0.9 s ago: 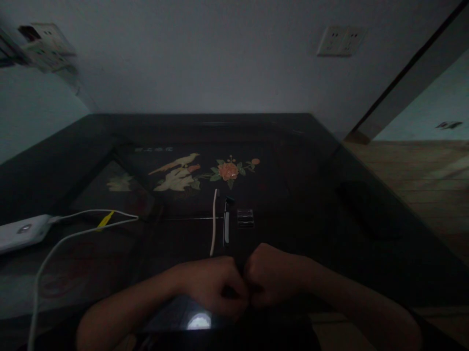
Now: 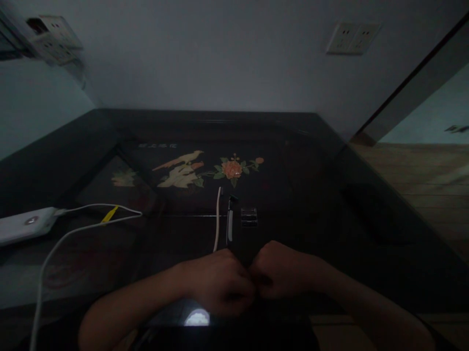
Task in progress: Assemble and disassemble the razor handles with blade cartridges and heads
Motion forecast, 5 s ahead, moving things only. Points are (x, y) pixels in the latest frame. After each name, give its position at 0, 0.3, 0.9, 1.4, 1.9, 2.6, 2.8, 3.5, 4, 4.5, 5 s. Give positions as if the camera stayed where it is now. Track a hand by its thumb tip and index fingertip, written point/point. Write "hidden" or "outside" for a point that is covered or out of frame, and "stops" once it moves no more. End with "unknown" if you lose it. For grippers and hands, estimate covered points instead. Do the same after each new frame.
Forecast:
left hand: (243, 303)/(235, 305) (241, 290)/(234, 291) (244, 289)/(235, 290) (247, 291)/(237, 292) (239, 291)/(229, 294) (242, 287)/(232, 290) (241, 284)/(233, 289) (242, 280)/(235, 283) (243, 276)/(237, 281) (242, 295)/(232, 295) (242, 301)/(232, 299)
right hand: (258, 292)/(264, 291) (258, 283)/(264, 286) (254, 281)/(262, 282) (253, 281)/(261, 280) (255, 282)/(262, 282) (254, 280)/(260, 281) (254, 280)/(260, 281) (253, 225)/(255, 211) (251, 225)/(252, 208) (248, 256)/(256, 263) (252, 285)/(260, 284)

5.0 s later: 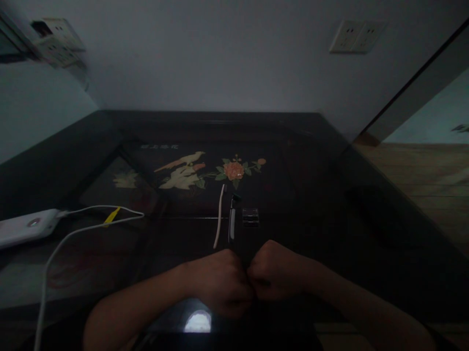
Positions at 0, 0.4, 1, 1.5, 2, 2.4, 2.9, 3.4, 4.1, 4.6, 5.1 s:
silver and black razor handle: (232, 221) (232, 221) (232, 221) (232, 221) (232, 221) (232, 221) (236, 222) (238, 216) (243, 214) (236, 209) (240, 216)
dark razor blade cartridge: (237, 198) (237, 198) (237, 198) (237, 198) (237, 198) (237, 198) (241, 201) (251, 189) (254, 193) (257, 196) (266, 205)
left hand: (245, 306)/(235, 303) (245, 305)/(235, 302) (244, 303)/(237, 300) (244, 303)/(236, 300) (247, 296)/(234, 298) (228, 215)/(226, 218) (236, 214)/(227, 216) (237, 207)/(231, 213) (242, 213)/(241, 202) (240, 214)/(243, 193) (243, 220)/(250, 203)
right hand: (255, 290)/(263, 288) (252, 287)/(263, 287) (253, 286)/(264, 286) (253, 286)/(263, 286) (255, 287)/(263, 287) (254, 283)/(262, 287) (253, 285)/(262, 287) (253, 284)/(261, 285) (250, 282)/(258, 283) (249, 271)/(256, 275) (262, 224)/(263, 203)

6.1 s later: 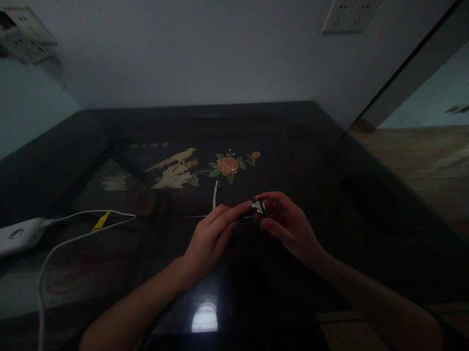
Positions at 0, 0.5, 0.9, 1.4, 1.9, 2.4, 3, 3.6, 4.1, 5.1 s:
silver and black razor handle: (240, 214) (248, 213) (249, 214) (248, 215) (247, 214) (231, 203) (229, 212) (227, 223) (226, 224) (229, 211)
left hand: (233, 223)/(249, 204) (230, 222)/(250, 205) (230, 223)/(250, 206) (232, 225)/(251, 208) (231, 224)/(247, 206) (230, 208)/(233, 200) (231, 210)/(229, 201) (232, 217)/(234, 214) (231, 214)/(232, 213) (220, 202)/(218, 204)

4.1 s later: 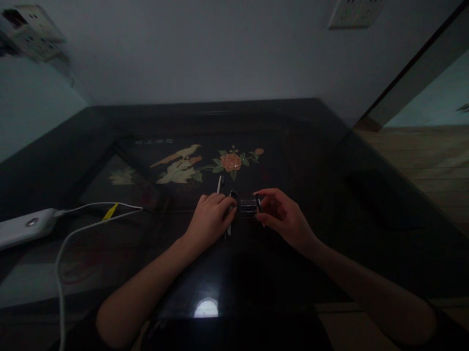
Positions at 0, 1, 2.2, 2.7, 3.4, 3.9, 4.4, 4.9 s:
silver and black razor handle: (230, 215) (231, 206) stops
dark razor blade cartridge: (259, 204) (265, 199) (273, 196) (275, 196) (273, 198) (270, 199) (275, 200) (275, 199)
white toothbrush: (219, 186) (228, 188) (250, 206) (249, 205) (250, 205) (249, 205) (253, 209) (254, 210)
left hand: (235, 208)/(236, 207) (224, 195)/(222, 198) (246, 220)/(249, 230) (246, 217)/(247, 228) (247, 220)/(248, 228) (246, 219)/(248, 227) (249, 223)/(251, 231) (250, 225)/(253, 234)
right hand: (253, 216)/(255, 198) (260, 209)/(259, 192) (275, 202)/(263, 191) (277, 201)/(264, 191) (274, 205)/(265, 192) (269, 213)/(266, 194) (277, 209)/(268, 198) (272, 207)/(266, 192)

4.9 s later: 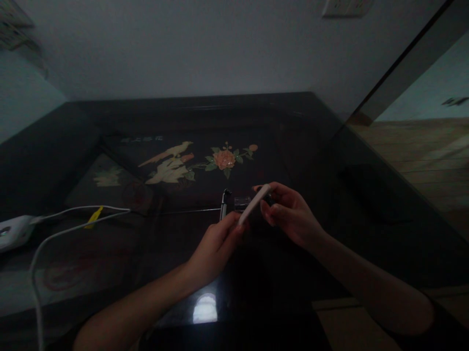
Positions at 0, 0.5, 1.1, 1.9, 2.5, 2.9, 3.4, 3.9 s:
dark razor blade cartridge: (269, 199) (268, 199) (263, 193) (268, 200) (265, 196) (262, 192) stops

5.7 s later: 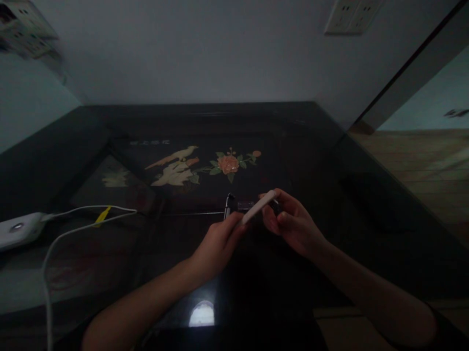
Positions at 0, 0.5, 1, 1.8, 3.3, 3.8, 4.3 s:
white toothbrush: (252, 212) (253, 215) (247, 205) (249, 208) (259, 221) stops
left hand: (244, 226)/(247, 230) (245, 228)/(249, 232) (242, 221)/(245, 228) (243, 224)/(247, 230) (250, 234)/(254, 239) stops

